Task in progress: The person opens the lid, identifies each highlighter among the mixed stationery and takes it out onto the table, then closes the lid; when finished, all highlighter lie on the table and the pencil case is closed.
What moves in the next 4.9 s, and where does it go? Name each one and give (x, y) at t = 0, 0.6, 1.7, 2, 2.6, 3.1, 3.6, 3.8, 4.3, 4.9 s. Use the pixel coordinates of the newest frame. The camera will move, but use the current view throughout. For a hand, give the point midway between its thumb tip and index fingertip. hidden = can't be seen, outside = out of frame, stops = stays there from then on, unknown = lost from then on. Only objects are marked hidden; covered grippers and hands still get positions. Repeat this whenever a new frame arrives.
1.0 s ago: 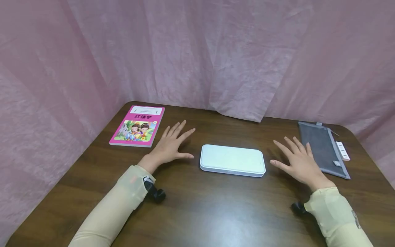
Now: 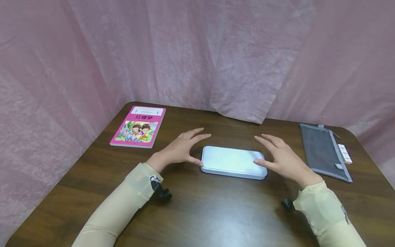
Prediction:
left hand: (205, 150) (211, 158) (211, 158) (211, 158) (211, 158) (211, 158) (207, 157) (205, 157) stops
right hand: (252, 149) (235, 160) (233, 162) (233, 162) (234, 160) (235, 159) (239, 158) (241, 155) (247, 146) (251, 137)

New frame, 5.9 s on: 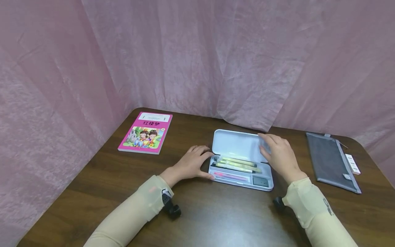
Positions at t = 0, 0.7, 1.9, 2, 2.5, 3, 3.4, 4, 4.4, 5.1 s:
pale yellow-green highlighter: (241, 163) (241, 163) (241, 163) (241, 163) (241, 163) (241, 163) (241, 163) (241, 163) (242, 164) (250, 162)
right hand: (257, 140) (252, 143) (253, 147) (254, 146) (261, 148) (259, 159) (259, 168) (256, 169) (254, 170) (263, 166)

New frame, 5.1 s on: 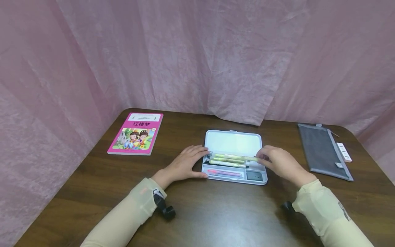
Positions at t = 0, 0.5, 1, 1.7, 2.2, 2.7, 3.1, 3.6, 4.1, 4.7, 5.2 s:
pale yellow-green highlighter: (243, 158) (260, 152) (275, 152) (284, 161) (282, 164) stops
right hand: (256, 161) (273, 156) (288, 156) (296, 166) (293, 169) (292, 170) (291, 169) (291, 161) (282, 156) (258, 160) (244, 164)

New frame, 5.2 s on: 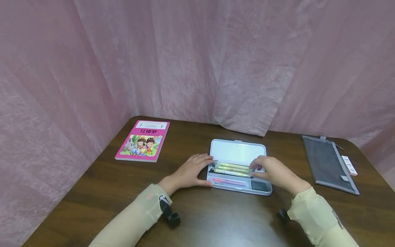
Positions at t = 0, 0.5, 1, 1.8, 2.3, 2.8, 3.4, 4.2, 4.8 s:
pale yellow-green highlighter: (232, 173) (232, 173) (233, 173) (241, 170) (255, 169) (268, 168) (281, 172) (289, 181) (289, 182)
right hand: (248, 173) (243, 176) (241, 177) (252, 173) (265, 172) (282, 173) (296, 178) (304, 187) (301, 189)

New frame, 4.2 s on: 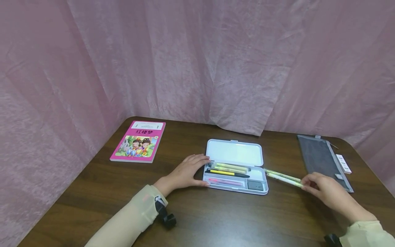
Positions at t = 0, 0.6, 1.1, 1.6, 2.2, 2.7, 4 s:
right hand: (299, 186) (296, 187) (295, 189) (297, 186) (285, 172) (265, 167) (238, 170)

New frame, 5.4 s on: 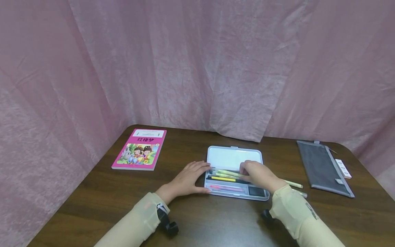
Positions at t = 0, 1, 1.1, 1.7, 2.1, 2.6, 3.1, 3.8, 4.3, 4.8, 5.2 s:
pale yellow-green highlighter: (235, 174) (250, 166) (253, 166) (268, 171) (277, 180) (288, 189) (288, 192) stops
right hand: (238, 177) (258, 171) (261, 171) (277, 177) (284, 186) (295, 195) (295, 198) (294, 195) (293, 193) (285, 181) (274, 177)

